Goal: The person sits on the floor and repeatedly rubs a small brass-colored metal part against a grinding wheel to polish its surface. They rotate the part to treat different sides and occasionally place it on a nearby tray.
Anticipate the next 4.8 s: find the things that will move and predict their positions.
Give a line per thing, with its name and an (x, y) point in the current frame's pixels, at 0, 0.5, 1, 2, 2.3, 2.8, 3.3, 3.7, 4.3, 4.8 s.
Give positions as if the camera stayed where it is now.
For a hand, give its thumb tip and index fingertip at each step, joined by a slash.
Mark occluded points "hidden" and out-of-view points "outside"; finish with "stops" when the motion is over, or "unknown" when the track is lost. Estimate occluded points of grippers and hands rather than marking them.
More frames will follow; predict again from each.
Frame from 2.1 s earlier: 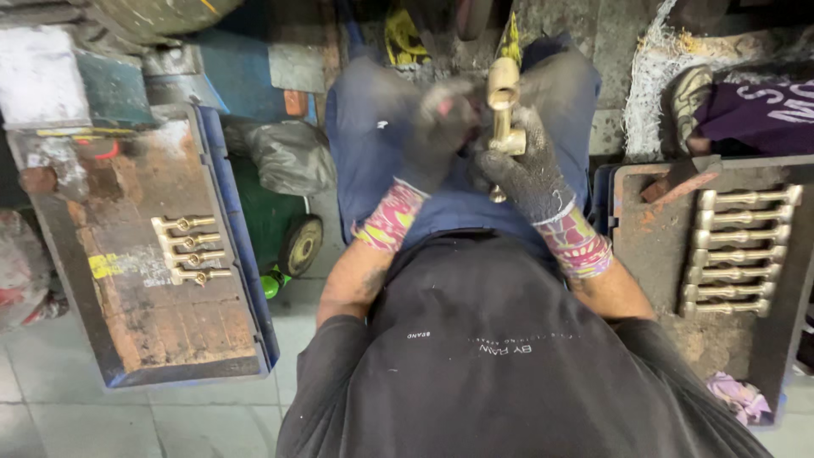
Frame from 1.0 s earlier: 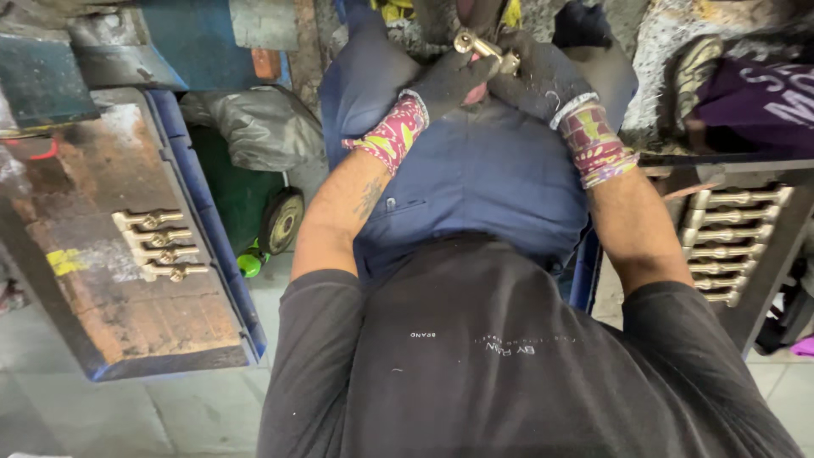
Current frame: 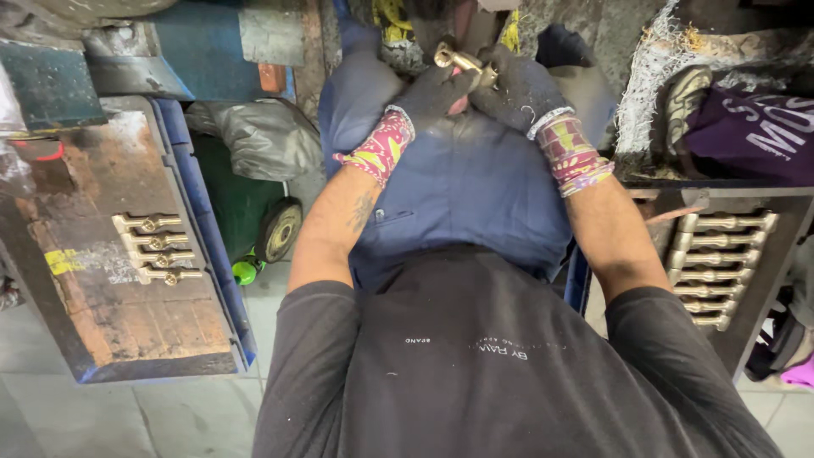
brass faucet body: (477, 69) (508, 78) (500, 79) (558, 183) (560, 203) (505, 67) (503, 65) (518, 108) (486, 86) (491, 88)
small pink pad: (458, 102) (486, 111) (482, 112) hidden hidden (489, 108) (489, 106) (482, 92) (471, 69) (483, 74)
left hand: (471, 79)/(470, 84) (509, 90)/(498, 105) (501, 88)/(503, 84) (561, 203)/(555, 147) (570, 213)/(569, 156) (509, 86)/(514, 83) (499, 73)/(506, 75) (507, 130)/(491, 85) (493, 86)/(483, 88) (506, 83)/(492, 79)
right hand: (476, 87)/(487, 56) (500, 101)/(512, 65) (495, 99)/(508, 67) (548, 199)/(581, 142) (563, 216)/(584, 147) (505, 92)/(527, 60) (504, 86)/(517, 58) (512, 126)/(524, 66) (473, 105)/(484, 93) (474, 105)/(487, 79)

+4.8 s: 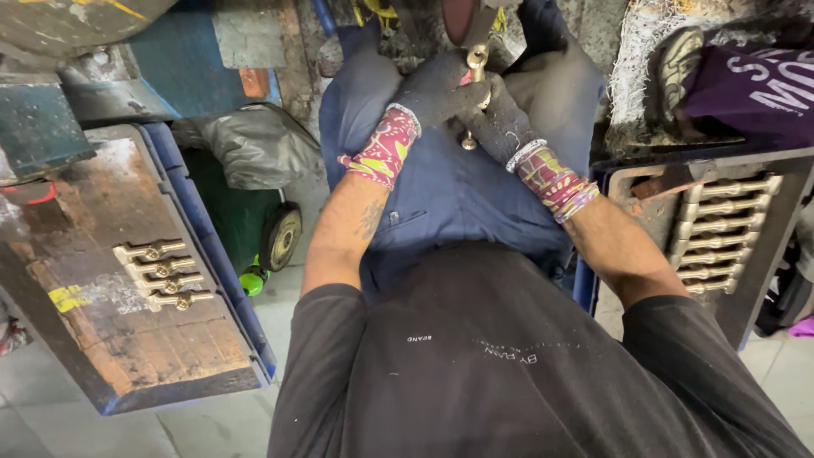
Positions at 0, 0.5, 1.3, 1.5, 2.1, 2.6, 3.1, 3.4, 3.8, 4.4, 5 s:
brass faucet body: (476, 92) (464, 98) (518, 202) (498, 142) (443, 103) (459, 82) (441, 85) (449, 80) (454, 78) (440, 90) (512, 175)
small pink pad: (466, 79) (451, 80) (465, 233) hidden hidden hidden hidden hidden hidden hidden hidden
left hand: (491, 88)/(476, 82) (474, 92)/(462, 86) (511, 256)/(492, 185) (465, 178)/(469, 131) (431, 105)/(426, 102) (440, 104)/(442, 83) (423, 109)/(424, 84) (430, 103)/(435, 75) (439, 99)/(438, 82) (426, 114)/(426, 86) (458, 202)/(460, 182)
right hand: (459, 110)/(471, 82) (452, 114)/(456, 100) (526, 188)/(529, 143) (474, 177)/(497, 131) (434, 120)/(433, 113) (446, 105)/(457, 91) (431, 108)/(435, 100) (440, 103)/(446, 91) (440, 100)/(444, 83) (426, 115)/(434, 92) (493, 181)/(500, 164)

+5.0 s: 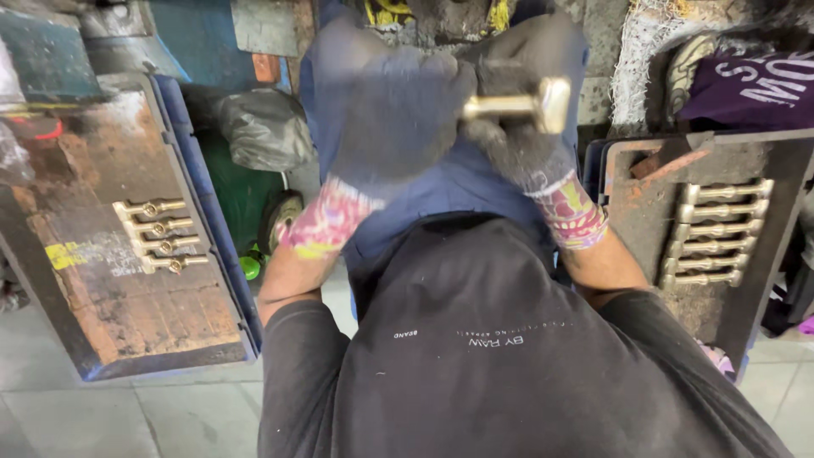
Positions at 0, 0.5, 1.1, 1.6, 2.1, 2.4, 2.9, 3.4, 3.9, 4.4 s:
brass faucet body: (502, 107) (458, 25) (444, 36) (513, 96) (508, 85) (485, 38) (477, 36) (493, 49) (469, 42) (491, 49)
small pink pad: hidden (437, 39) (423, 50) (441, 88) (434, 62) (459, 45) (458, 75) (473, 81) (453, 78) (473, 80)
left hand: (448, 121)/(450, 96) (443, 63)/(433, 44) (432, 56)/(429, 26) (454, 101)/(447, 62) (461, 78)/(451, 36) (484, 48)/(478, 44) (475, 47)/(470, 60) (496, 62)/(479, 75) (468, 53)/(464, 60) (491, 62)/(487, 71)
right hand: (487, 126)/(493, 108) (451, 50)/(458, 43) (435, 58)/(440, 54) (490, 121)/(485, 99) (492, 123)/(514, 64) (483, 68)/(499, 51) (474, 60)/(488, 38) (484, 74)/(507, 58) (464, 68)/(485, 48) (482, 73)/(505, 61)

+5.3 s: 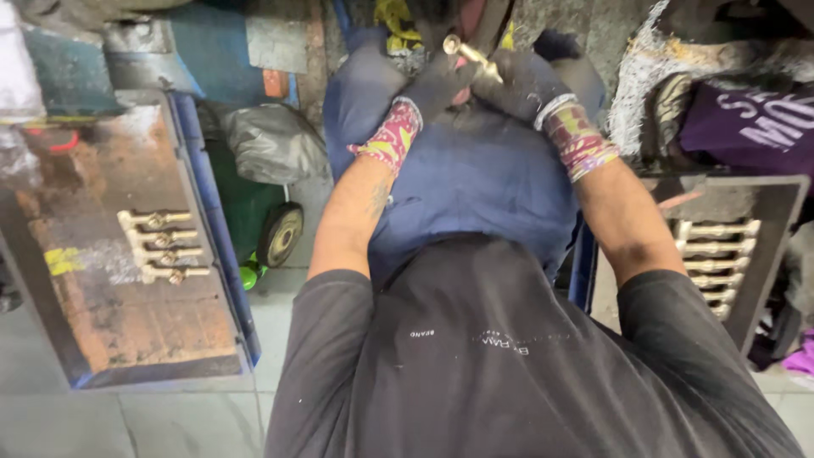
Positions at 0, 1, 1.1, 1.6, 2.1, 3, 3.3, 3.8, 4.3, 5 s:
brass faucet body: (480, 61) (560, 165) (553, 143) (499, 62) (485, 58) (528, 151) (483, 77) (480, 83) (473, 78) (492, 76)
small pink pad: (460, 94) hidden hidden (483, 98) (473, 97) (467, 75) (464, 67) (468, 69) (459, 66) (453, 83)
left hand: (479, 65)/(472, 77) (521, 133)/(564, 139) (516, 128)/(558, 137) (495, 70)/(498, 73) (485, 69)/(489, 68) (519, 164)/(519, 139) (486, 86)/(484, 70) (493, 81)/(477, 74) (487, 73)/(469, 49) (481, 83)/(471, 72)
right hand: (474, 84)/(492, 74) (556, 186)/(595, 135) (551, 177)/(589, 138) (503, 87)/(517, 64) (485, 83)/(503, 69) (531, 148)/(525, 113) (473, 92)/(485, 87) (469, 98)/(466, 86) (463, 96)/(451, 83) (477, 102)/(489, 86)

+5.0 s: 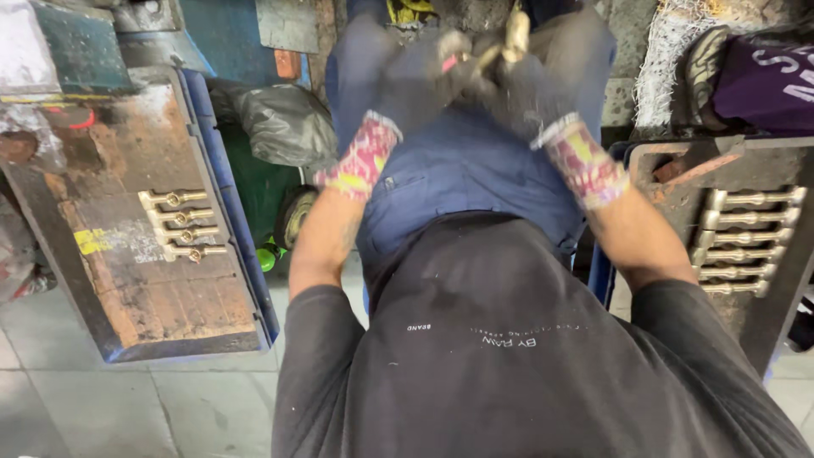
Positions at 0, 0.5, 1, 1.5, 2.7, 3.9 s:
brass faucet body: (493, 53) (462, 57) (476, 45) (465, 43) (468, 45) (482, 42)
small pink pad: (449, 62) (435, 54) (441, 45) (432, 43) (418, 69) (441, 47)
left hand: (479, 62)/(469, 50) (455, 52)/(446, 58) (462, 42)/(453, 36) (454, 40)/(445, 45) (455, 57)/(439, 42) (477, 39)/(465, 31)
right hand: (479, 82)/(492, 64) (448, 70)/(447, 64) (460, 69)/(465, 63) (446, 63)/(445, 53) (459, 73)/(453, 55) (468, 68)/(474, 57)

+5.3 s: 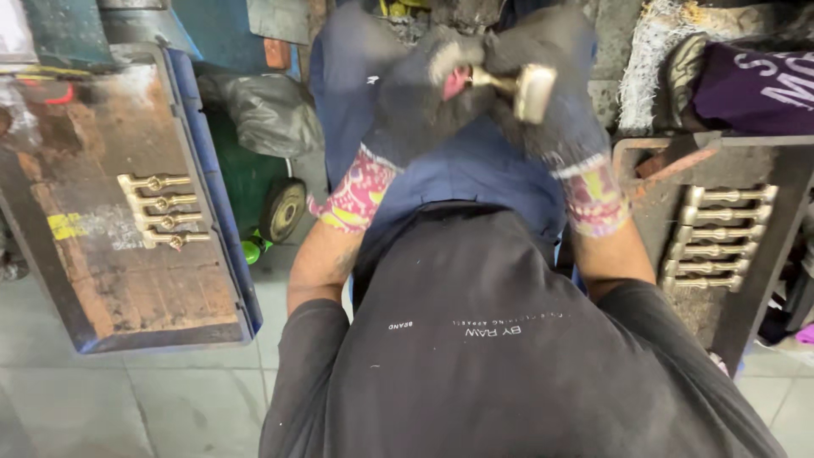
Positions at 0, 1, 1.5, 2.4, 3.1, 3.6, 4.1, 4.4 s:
brass faucet body: (506, 87) (568, 137) (549, 136) (546, 139) (584, 136) (545, 119) (536, 155) (525, 124)
small pink pad: (454, 84) (488, 94) (509, 101) (517, 112) (526, 117) (486, 98) hidden hidden
left hand: (484, 101)/(468, 62) (553, 148)/(553, 83) (531, 127)/(537, 67) (525, 128)/(539, 108) (557, 139)/(556, 92) (522, 126)/(506, 69) (524, 176)/(555, 109) (503, 139)/(511, 90)
right hand: (497, 89)/(510, 62) (531, 156)/(526, 144) (561, 131)/(553, 82) (579, 156)/(585, 87) (571, 169)/(592, 98) (519, 158)/(527, 114) (564, 92)/(526, 85) (523, 101)/(517, 73)

